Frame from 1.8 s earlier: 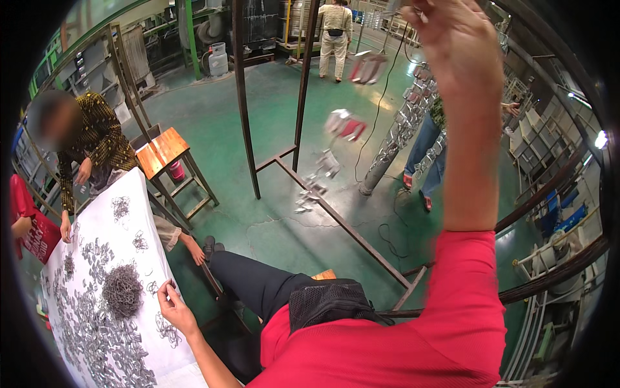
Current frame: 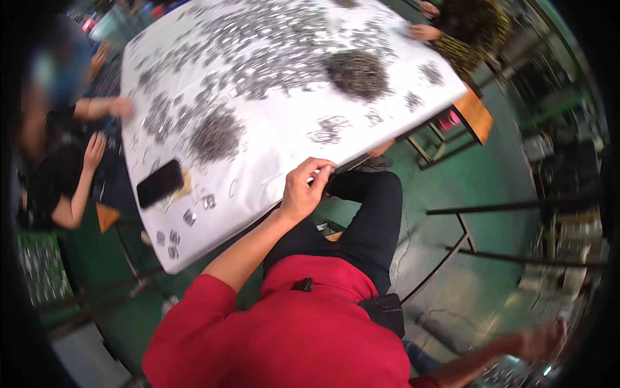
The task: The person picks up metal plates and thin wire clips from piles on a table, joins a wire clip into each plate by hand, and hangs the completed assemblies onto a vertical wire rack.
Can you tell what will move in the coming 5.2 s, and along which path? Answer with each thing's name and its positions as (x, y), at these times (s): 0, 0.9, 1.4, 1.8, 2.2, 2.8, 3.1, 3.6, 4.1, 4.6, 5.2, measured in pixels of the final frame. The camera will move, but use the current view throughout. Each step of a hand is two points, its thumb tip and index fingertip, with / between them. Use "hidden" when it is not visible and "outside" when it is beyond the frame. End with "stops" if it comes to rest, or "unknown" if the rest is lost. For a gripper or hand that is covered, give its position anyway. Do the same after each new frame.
chain of metal plates and wire hooks: hidden hidden hidden (281, 134) (316, 122) (306, 136) (271, 142) (195, 188) (237, 158) (290, 113) (276, 127)
slotted metal plate: hidden hidden hidden hidden hidden (295, 112) (269, 116) (187, 165) (235, 150) hidden hidden
thin wire hook: hidden hidden (303, 126) (288, 127) hidden hidden hidden hidden hidden hidden hidden
thin wire hook: hidden hidden hidden hidden hidden hidden hidden hidden (245, 144) (298, 99) (279, 111)
left hand: (326, 167)/(331, 166) (246, 110)/(248, 106) (283, 109)/(281, 99) (284, 140)/(279, 127) (304, 139)/(301, 117) (291, 108)/(290, 111) (259, 120)/(262, 116) (181, 171)/(182, 167) (231, 160)/(227, 153) (269, 127)/(267, 123) (264, 106)/(265, 105)
right hand: (557, 323)/(570, 323) (271, 122)/(276, 122) (307, 128)/(307, 132) (291, 129)/(291, 132) (322, 110)/(322, 112) (309, 125)/(309, 127) (272, 135)/(274, 136) (245, 146)/(252, 140) (244, 136)/(245, 139) (297, 105)/(298, 102) (280, 115)/(281, 113)

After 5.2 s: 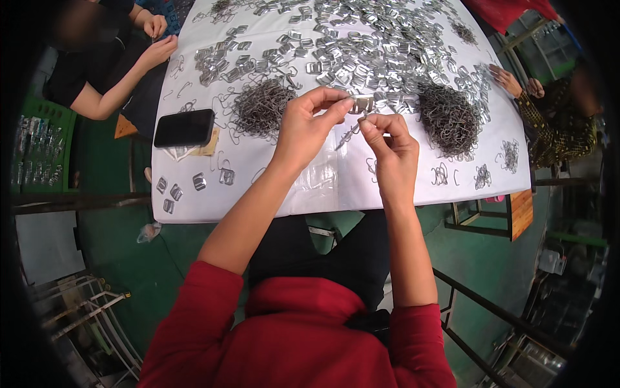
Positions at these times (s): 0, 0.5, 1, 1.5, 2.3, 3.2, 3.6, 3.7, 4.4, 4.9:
chain of metal plates and wire hooks: (349, 134) (272, 109) (247, 122) (294, 133) (371, 131) (319, 106) (250, 90) (244, 93) (321, 114) (388, 118)
slotted metal plate: (361, 104) (276, 84) (243, 100) (304, 107) hidden hidden hidden hidden hidden hidden
slotted metal plate: hidden hidden hidden hidden (341, 80) (323, 58) (255, 39) (248, 43) (329, 57) hidden
thin wire hook: hidden hidden hidden (316, 102) (394, 99) hidden hidden hidden hidden hidden
thin wire hook: hidden hidden hidden hidden hidden hidden hidden hidden (346, 38) (455, 63)
left hand: (347, 102)/(348, 101) (259, 92)/(261, 85) (227, 111)/(228, 104) (289, 118)/(288, 111) (342, 78)/(338, 74) (317, 48)/(317, 37) (246, 35)/(249, 28) (231, 39)/(242, 26) (325, 74)/(342, 40) (377, 72)/(377, 24)
right hand: (361, 124)/(362, 121) (317, 123)/(318, 118) (336, 113)/(339, 110) (320, 109)/(323, 111) (390, 110)/(396, 104) (337, 91)/(349, 80) (323, 112)/(322, 107) (327, 113)/(327, 107) (347, 58)/(346, 58) (442, 83)/(440, 73)

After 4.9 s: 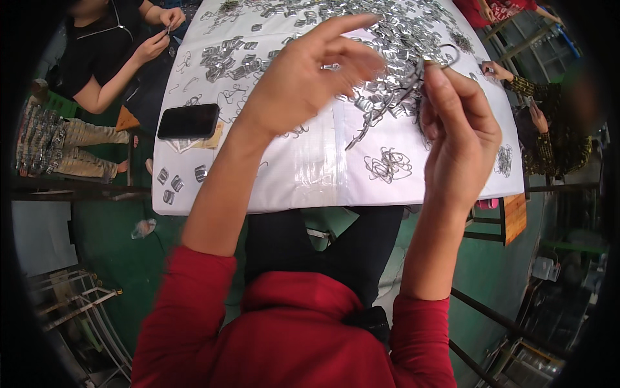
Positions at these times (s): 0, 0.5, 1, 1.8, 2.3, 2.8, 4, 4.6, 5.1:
chain of metal plates and wire hooks: (383, 107) (407, 211) (354, 227) (327, 221) (339, 224) (336, 228) (336, 227) (332, 231) (332, 232)
slotted metal plate: hidden (373, 114) (360, 203) (336, 217) (343, 222) (340, 226) stops
thin wire hook: (442, 58) (438, 197) hidden hidden hidden hidden hidden hidden hidden
left hand: (374, 68)/(375, 27) (372, 120)/(371, 107) (351, 210)/(364, 189) (334, 224)/(347, 210) (338, 230)/(350, 219) (337, 233)/(350, 220) (335, 233)/(350, 222) (337, 237)/(347, 225) (334, 236)/(342, 226)
right hand: (430, 75)/(429, 68) (428, 211)/(434, 207) (356, 235)/(358, 231) (319, 123)/(323, 109) (297, 69)/(288, 62) (349, 104)/(345, 97) (424, 148)/(426, 142) (344, 133)/(347, 129) (324, 125)/(329, 123)

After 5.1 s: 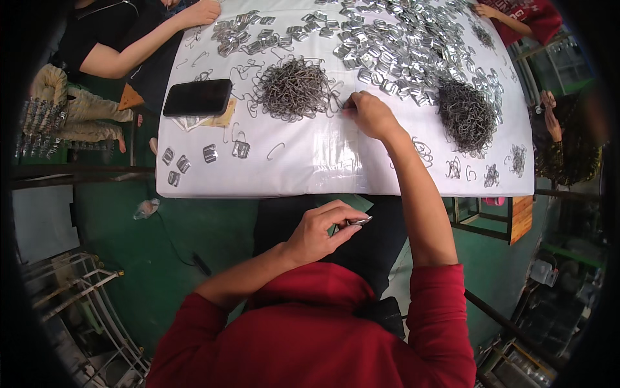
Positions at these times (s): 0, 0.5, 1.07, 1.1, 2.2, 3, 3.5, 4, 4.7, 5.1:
chain of metal plates and wire hooks: (353, 222) (352, 220) (372, 216) (372, 216) (374, 213) (363, 220) (368, 214) (363, 218) (375, 215) (376, 216)
slotted metal plate: (359, 221) (361, 218) (375, 214) (376, 214) hidden hidden hidden hidden hidden hidden
slotted metal plate: hidden hidden hidden hidden (384, 157) (383, 205) (376, 214) (373, 218) (379, 212) hidden
thin wire hook: hidden (343, 101) (383, 218) (383, 218) hidden hidden hidden hidden hidden hidden
thin wire hook: hidden hidden hidden hidden hidden hidden hidden (357, 104) (384, 219) (397, 215)
left hand: (354, 227)/(364, 217) (354, 223)/(360, 214) (362, 222)/(367, 211) (363, 221)/(367, 212) (379, 150)/(377, 148) (369, 203)/(369, 197) (364, 216)/(364, 210) (364, 220)/(363, 215) (365, 217)/(367, 210) (367, 172)/(368, 162)
right hand: (346, 109)/(351, 106) (348, 95)/(343, 98) (389, 217)/(390, 215) (387, 217)/(389, 215) (383, 216)/(383, 211) (371, 216)/(388, 211) (378, 134)/(378, 132) (358, 109)/(365, 108) (385, 224)/(387, 222) (388, 224)/(395, 221)

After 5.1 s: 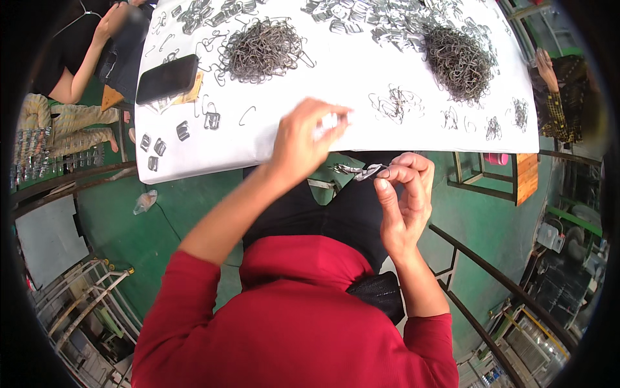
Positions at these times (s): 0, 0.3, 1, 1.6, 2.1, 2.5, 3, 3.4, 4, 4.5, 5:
chain of metal plates and wire hooks: (358, 172) (355, 168) (352, 167) (340, 170) (339, 180) (342, 181) (349, 181) (353, 166) (351, 165) (353, 168) (336, 178)
slotted metal plate: hidden hidden (360, 152) (347, 167) (346, 178) (352, 179) (353, 179) hidden hidden hidden hidden
slotted metal plate: hidden hidden hidden hidden hidden hidden hidden hidden (369, 77) (365, 161) (350, 175)
thin wire hook: hidden hidden hidden hidden hidden (330, 29) (363, 172) (376, 168) hidden hidden hidden
left hand: (346, 124)/(345, 113) (350, 32)/(347, 24) (343, 158)/(353, 144) (335, 175)/(338, 165) (336, 186)/(339, 175) (335, 187)/(340, 175) (341, 186)/(351, 171) (335, 100)/(339, 84) (364, 77)/(357, 68) (352, 167)/(356, 157) (342, 180)/(346, 167)
right hand: (374, 180)/(382, 176) (370, 181)/(378, 176) (358, 175)/(364, 169) (353, 93)/(353, 89) (311, 42)/(318, 38) (326, 32)/(325, 34) (360, 186)/(364, 182) (369, 180)/(374, 175) (362, 176)/(367, 169) (356, 180)/(362, 168) (313, 53)/(311, 50)

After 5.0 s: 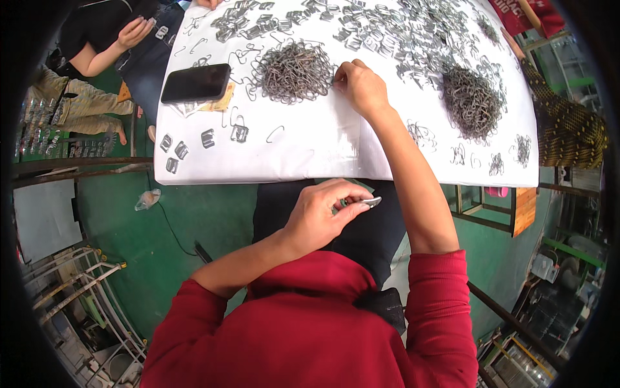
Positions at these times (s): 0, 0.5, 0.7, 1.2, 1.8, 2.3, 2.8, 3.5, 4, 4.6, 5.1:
chain of metal plates and wire hooks: (358, 203) (352, 201) (356, 203) (364, 201) (367, 200) (383, 200) (383, 194) (381, 202) (369, 194) (354, 200) (374, 213)
slotted metal plate: hidden hidden hidden hidden hidden hidden hidden (372, 111) (380, 183) (359, 193) (376, 208)
thin wire hook: hidden (332, 81) (357, 91) (370, 117) (386, 155) (393, 190) (398, 198) hidden hidden hidden hidden
thin wire hook: hidden hidden hidden (355, 144) (355, 144) (355, 144) (355, 144) (355, 144) (355, 144) (348, 139) (392, 217)
left hand: (364, 205)/(368, 194) (355, 204)/(362, 191) (357, 204)/(364, 193) (363, 200)/(369, 191) (363, 202)/(369, 192) (372, 200)/(380, 192) (389, 95)/(390, 88) (370, 112)/(371, 102) (369, 185)/(369, 179) (346, 196)/(343, 189) (361, 214)/(359, 206)
right hand: (343, 82)/(341, 79) (335, 86)/(336, 86) (362, 94)/(358, 95) (351, 105)/(351, 100) (391, 152)/(388, 152) (389, 198)/(392, 196) (393, 206)/(398, 204) (386, 203)/(390, 201) (374, 198)/(379, 194) (358, 135)/(360, 132) (392, 217)/(392, 215)

